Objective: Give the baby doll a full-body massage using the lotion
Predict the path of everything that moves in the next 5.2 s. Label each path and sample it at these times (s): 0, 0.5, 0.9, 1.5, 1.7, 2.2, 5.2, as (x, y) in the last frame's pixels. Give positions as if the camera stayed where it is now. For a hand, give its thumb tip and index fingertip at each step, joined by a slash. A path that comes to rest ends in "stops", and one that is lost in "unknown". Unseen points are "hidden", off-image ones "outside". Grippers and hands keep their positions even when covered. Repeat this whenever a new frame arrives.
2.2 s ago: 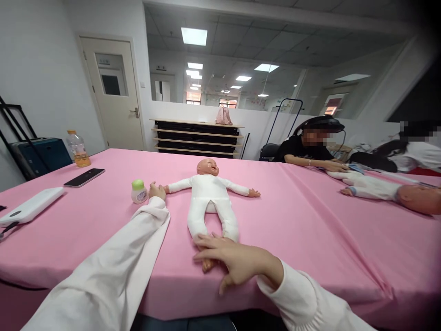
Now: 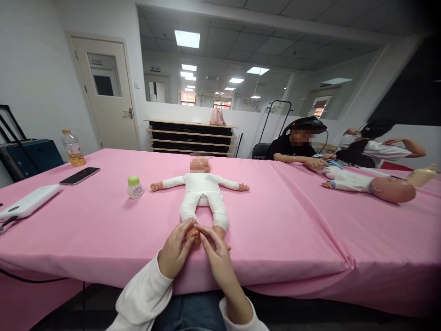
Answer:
left hand: (192, 237)/(194, 220) (229, 247)/(235, 226) (233, 243)/(241, 229) (228, 219)/(234, 214) (235, 226)/(235, 213) (231, 224)/(232, 225) unknown
right hand: (201, 235)/(196, 224) (230, 243)/(225, 238) (239, 228)/(244, 216) (239, 217)/(233, 213) (247, 214)/(235, 212) (235, 226)/(232, 230) unknown

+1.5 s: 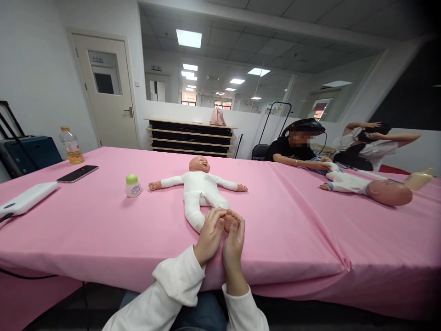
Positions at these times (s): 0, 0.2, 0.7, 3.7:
left hand: (225, 219)/(232, 215) (233, 226)/(233, 214) (228, 224)/(230, 226) unknown
right hand: (236, 218)/(231, 213) (244, 214)/(232, 213) (232, 226)/(229, 230) unknown

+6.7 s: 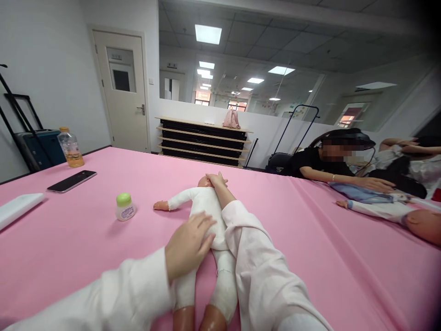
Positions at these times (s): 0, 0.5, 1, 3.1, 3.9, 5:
lotion jar with green cap: (125, 207) (125, 207) (125, 205) (149, 227) stops
left hand: (212, 243)/(217, 229) (206, 216)/(203, 203) (135, 204)/(123, 198) unknown

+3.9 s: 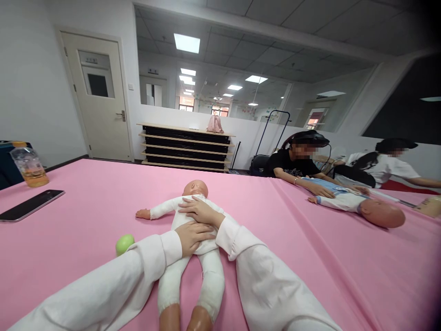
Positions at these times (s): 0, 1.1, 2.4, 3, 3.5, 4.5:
left hand: (202, 242)/(215, 239) (192, 234)/(192, 226) (179, 206)/(178, 201) (176, 250)/(182, 234) (186, 290)/(196, 280) (162, 327)/outside
right hand: (187, 212)/(177, 214) (205, 227)/(201, 216) (209, 215)/(210, 206) (210, 265)/(206, 243) (196, 284)/(188, 274) outside/(201, 325)

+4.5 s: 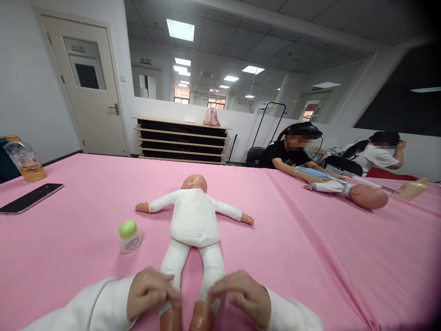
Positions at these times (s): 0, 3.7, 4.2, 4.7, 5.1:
baby doll in white bodysuit: (194, 216) hidden hidden (195, 225) (195, 225)

